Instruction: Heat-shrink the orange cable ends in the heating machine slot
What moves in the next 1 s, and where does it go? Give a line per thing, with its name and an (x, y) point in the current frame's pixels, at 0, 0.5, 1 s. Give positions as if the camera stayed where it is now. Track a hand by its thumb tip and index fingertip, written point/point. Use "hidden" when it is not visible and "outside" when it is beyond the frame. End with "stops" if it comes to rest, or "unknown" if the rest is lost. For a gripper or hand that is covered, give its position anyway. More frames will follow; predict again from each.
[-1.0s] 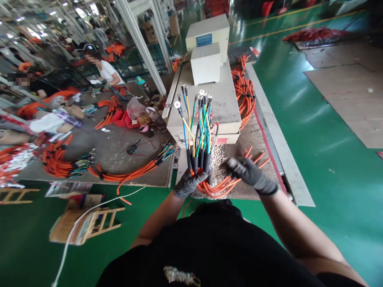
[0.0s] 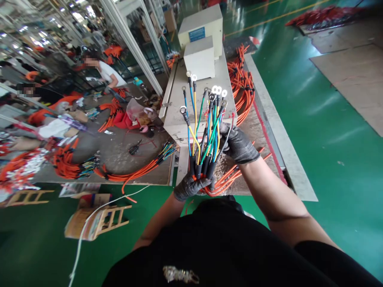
right hand: (217, 127)/(218, 138) (221, 130)/(216, 140) (203, 152)/(207, 150)

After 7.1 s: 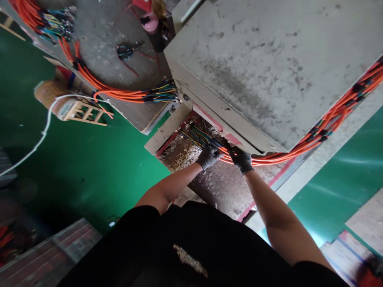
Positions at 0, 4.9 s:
right hand: (229, 151)/(228, 149) (220, 154)/(221, 153)

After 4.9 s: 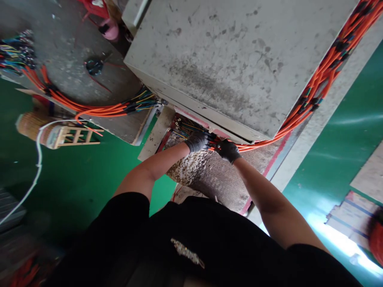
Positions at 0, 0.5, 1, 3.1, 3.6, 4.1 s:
thin orange cable bundle with black sleeves: (99, 110) (99, 110) (99, 110) (99, 110) (97, 111) (79, 116)
right hand: (215, 149)/(215, 147) (215, 146)/(216, 146) (214, 150)/(215, 149) (224, 165)/(225, 162) (173, 167)/(176, 167) (166, 166)/(167, 166)

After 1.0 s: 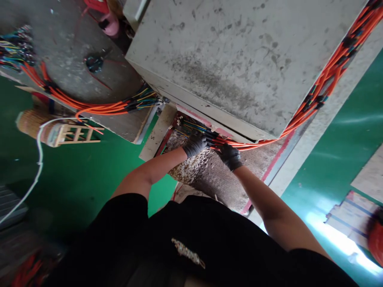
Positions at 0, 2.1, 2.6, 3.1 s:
thin orange cable bundle with black sleeves: (99, 108) (99, 108) (98, 109) (79, 114)
right hand: (216, 149)/(216, 148) (226, 164)/(227, 162) (174, 166)/(177, 166) (167, 165)/(169, 165)

